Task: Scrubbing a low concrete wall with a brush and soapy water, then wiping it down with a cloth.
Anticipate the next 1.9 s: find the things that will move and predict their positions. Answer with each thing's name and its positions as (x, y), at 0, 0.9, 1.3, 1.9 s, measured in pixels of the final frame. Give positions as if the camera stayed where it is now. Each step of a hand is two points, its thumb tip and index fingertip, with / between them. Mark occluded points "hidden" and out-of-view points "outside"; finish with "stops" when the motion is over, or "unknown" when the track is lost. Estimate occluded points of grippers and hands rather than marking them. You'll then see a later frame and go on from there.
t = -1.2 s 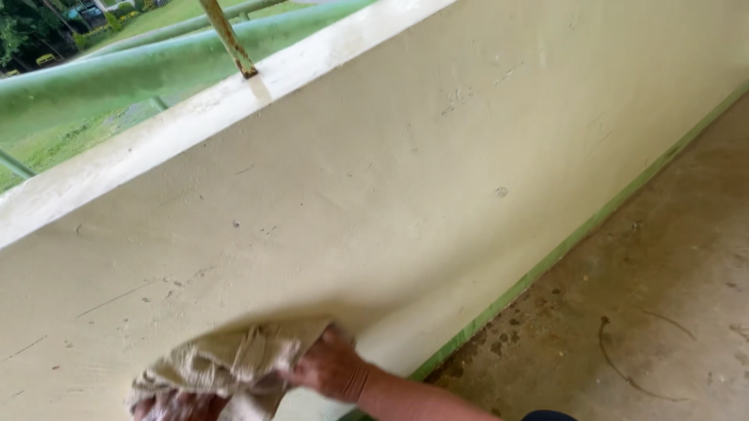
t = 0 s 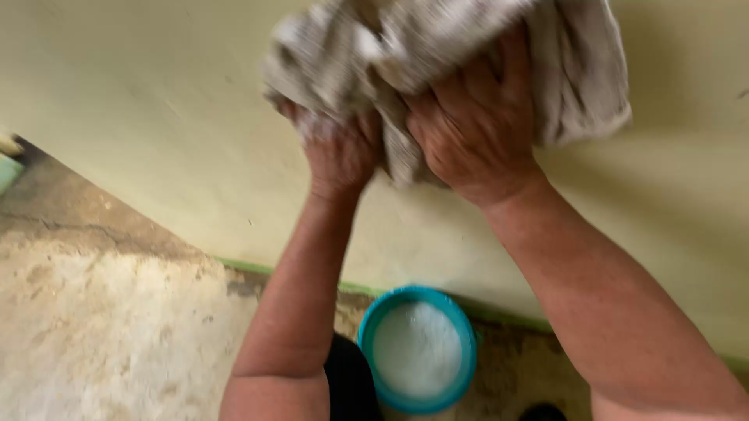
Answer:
beige cleaning cloth: (445, 58) (528, 249) (425, 263) (431, 284)
left hand: (363, 101)/(351, 61) (511, 267)/(513, 255) (418, 241)/(429, 248) (437, 283)/(426, 293)
right hand: (424, 94)/(405, 56) (515, 267)/(510, 262) (442, 270)/(443, 254) (431, 296)/(441, 276)

